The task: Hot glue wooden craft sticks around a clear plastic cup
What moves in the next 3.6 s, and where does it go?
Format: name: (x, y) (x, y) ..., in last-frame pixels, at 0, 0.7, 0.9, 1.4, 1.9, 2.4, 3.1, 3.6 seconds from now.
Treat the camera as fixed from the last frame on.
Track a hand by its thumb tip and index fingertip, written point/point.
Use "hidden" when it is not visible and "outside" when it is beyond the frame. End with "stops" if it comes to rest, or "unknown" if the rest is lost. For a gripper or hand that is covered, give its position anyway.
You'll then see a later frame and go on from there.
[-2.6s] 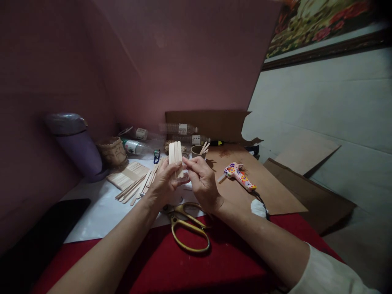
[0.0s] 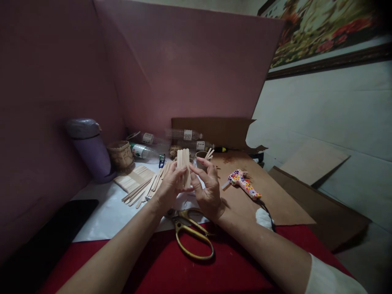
clear plastic cup with glued craft sticks: (185, 171) (192, 175) (192, 175) (192, 176) (188, 173) (180, 168) (184, 174) (181, 171)
left hand: (190, 167)/(187, 163) (196, 172)/(195, 161) (196, 172)/(195, 161) (197, 172)/(196, 163) (190, 168)/(195, 166) (177, 161)/(183, 161) (179, 165)/(191, 166) (177, 164)/(187, 165)
right hand: (193, 175)/(187, 165) (194, 166)/(192, 171) (194, 166)/(192, 172) (193, 166)/(193, 170) (198, 161)/(193, 166) (196, 162)/(194, 167) (194, 168)/(195, 173) (220, 145)/(221, 156)

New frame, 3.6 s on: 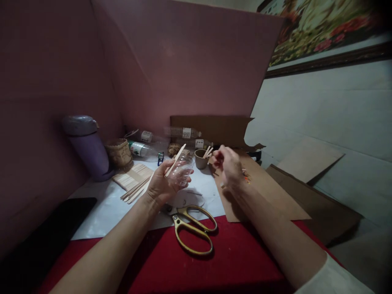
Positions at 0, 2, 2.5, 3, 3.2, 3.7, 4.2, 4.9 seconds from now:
clear plastic cup with glued craft sticks: (180, 169) (143, 154) (161, 159) (171, 159) (178, 161) (180, 165) stops
left hand: (176, 162)/(186, 163) (145, 147)/(138, 153) (161, 153)/(160, 157) (171, 155)/(171, 158) (177, 158)/(177, 159) (182, 163)/(182, 159) (183, 162)/(176, 159) (180, 158)/(182, 158)
right hand: (220, 142)/(220, 154) (240, 142)/(242, 149) unknown

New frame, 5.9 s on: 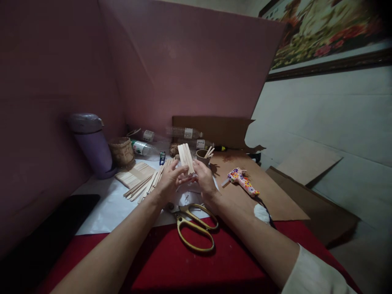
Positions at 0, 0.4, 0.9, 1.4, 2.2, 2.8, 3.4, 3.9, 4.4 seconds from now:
left hand: (192, 167)/(190, 159) (188, 161)/(188, 157) (187, 161)/(187, 158) (185, 161)/(185, 160) (190, 165)/(188, 158) (192, 165)/(188, 151) (191, 163)/(185, 151) (189, 160)/(184, 152) (190, 161)/(182, 154)
right hand: (192, 161)/(189, 159) (190, 163)/(189, 156) (188, 166)/(186, 158) (186, 166)/(187, 158) (190, 164)/(190, 156) (192, 163)/(193, 153) (192, 164)/(193, 152) (191, 166)/(193, 151) (186, 169)/(190, 151)

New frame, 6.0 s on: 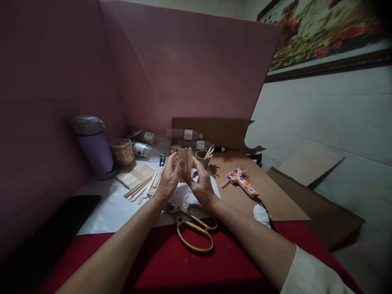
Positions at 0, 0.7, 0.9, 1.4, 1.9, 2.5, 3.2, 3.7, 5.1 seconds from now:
right hand: (181, 172)/(188, 155) (178, 174)/(187, 156) (179, 172)/(187, 156) (181, 170)/(184, 159) (179, 172)/(183, 159) (179, 173)/(183, 160) (179, 173)/(185, 158) (180, 174)/(183, 162) (190, 162)/(185, 165)

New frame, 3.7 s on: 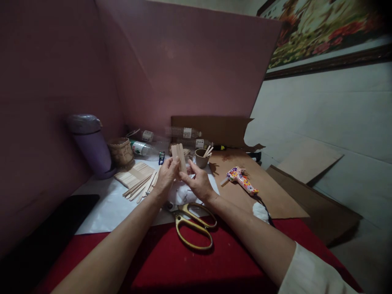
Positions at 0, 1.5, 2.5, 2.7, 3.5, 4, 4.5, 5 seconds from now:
left hand: (179, 157)/(180, 159) (185, 163)/(181, 155) unknown
right hand: (179, 172)/(182, 160) (189, 160)/(184, 163) (187, 163)/(191, 155) (187, 165)/(189, 154) (180, 171)/(187, 157) (179, 174)/(185, 156) (178, 176)/(187, 156) (176, 176)/(187, 154)

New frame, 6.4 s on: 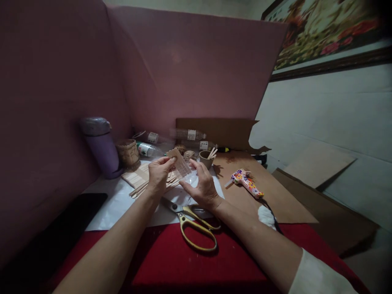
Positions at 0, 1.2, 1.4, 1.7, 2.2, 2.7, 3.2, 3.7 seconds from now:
clear plastic cup with glued craft sticks: (184, 168) (193, 159) stops
left hand: (180, 157)/(175, 159) (164, 161)/(159, 167) (170, 162)/(162, 164) (173, 157)/(171, 159) (173, 158)/(168, 160) (172, 157)/(167, 163) (173, 157)/(169, 163) (177, 162)/(176, 160)
right hand: (181, 180)/(187, 160) (191, 167)/(197, 156) (198, 162)/(196, 159) (202, 160)/(195, 161) stops

